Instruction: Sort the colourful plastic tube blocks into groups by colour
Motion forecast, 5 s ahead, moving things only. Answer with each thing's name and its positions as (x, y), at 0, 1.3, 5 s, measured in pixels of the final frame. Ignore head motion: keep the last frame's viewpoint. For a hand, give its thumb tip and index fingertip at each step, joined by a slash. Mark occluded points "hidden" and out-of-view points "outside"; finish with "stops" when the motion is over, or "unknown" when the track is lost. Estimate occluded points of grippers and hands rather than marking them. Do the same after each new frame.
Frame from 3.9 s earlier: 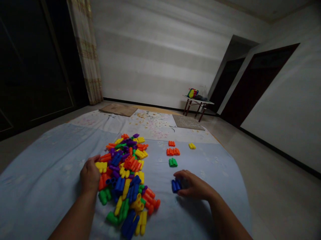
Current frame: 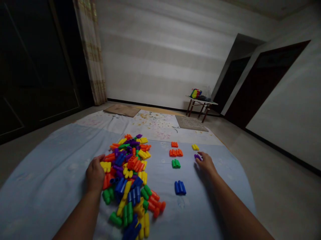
right hand: (197, 158)/(196, 154) (146, 178)/(139, 179) (192, 156)/(188, 150)

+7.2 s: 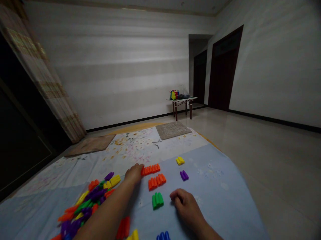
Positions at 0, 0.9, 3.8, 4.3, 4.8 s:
orange tube block: (123, 227) (123, 227) (174, 187) (168, 176) (165, 179)
left hand: (142, 175)/(145, 168) (119, 178)/(118, 168) unknown
right hand: (178, 200)/(171, 201) (178, 203)/(174, 204) (170, 197)/(172, 189) (166, 184)/(167, 177) (162, 182)/(162, 176)

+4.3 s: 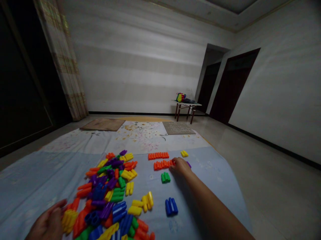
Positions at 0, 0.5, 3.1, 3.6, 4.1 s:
yellow tube block: (148, 201) (148, 201) (189, 153) (184, 153) (184, 154)
right hand: (172, 167)/(173, 163) (171, 164)/(170, 161) (192, 155)/(190, 153) (189, 155)/(186, 152) (172, 167)/(168, 165)

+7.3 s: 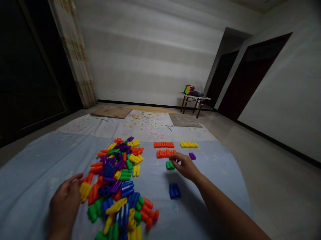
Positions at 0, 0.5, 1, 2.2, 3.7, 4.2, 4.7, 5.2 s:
green tube block: hidden hidden hidden hidden (184, 169) (179, 170) (171, 178) (171, 176)
bunch of mixed-colour tube blocks: (127, 213) (124, 223) (129, 196) (144, 186) stops
left hand: (78, 181)/(83, 175) (79, 181)/(83, 175) (79, 181)/(84, 175) (143, 176)/(145, 168) (140, 172)/(137, 165) (132, 178)/(129, 170) stops
right hand: (173, 161)/(168, 160) outside/(121, 208) (128, 214)/(124, 191) (155, 187)/(152, 173) (184, 166)/(183, 162) (182, 175)/(177, 168) (174, 176)/(174, 171) (176, 184)/(173, 177)

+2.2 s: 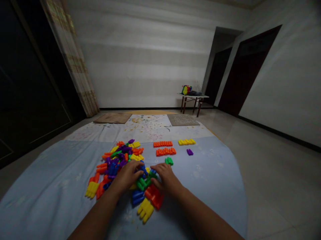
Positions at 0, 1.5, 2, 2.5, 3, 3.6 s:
green tube block: hidden (181, 165) (176, 165) (169, 173) stops
left hand: (142, 172)/(144, 166) (139, 168)/(137, 163) (131, 174)/(129, 167) (130, 174)/(129, 168) stops
right hand: (153, 181)/(150, 169) (181, 162)/(180, 158) (179, 169)/(174, 163) (171, 171)/(171, 167) (173, 178)/(170, 171) (163, 178)/(161, 168)

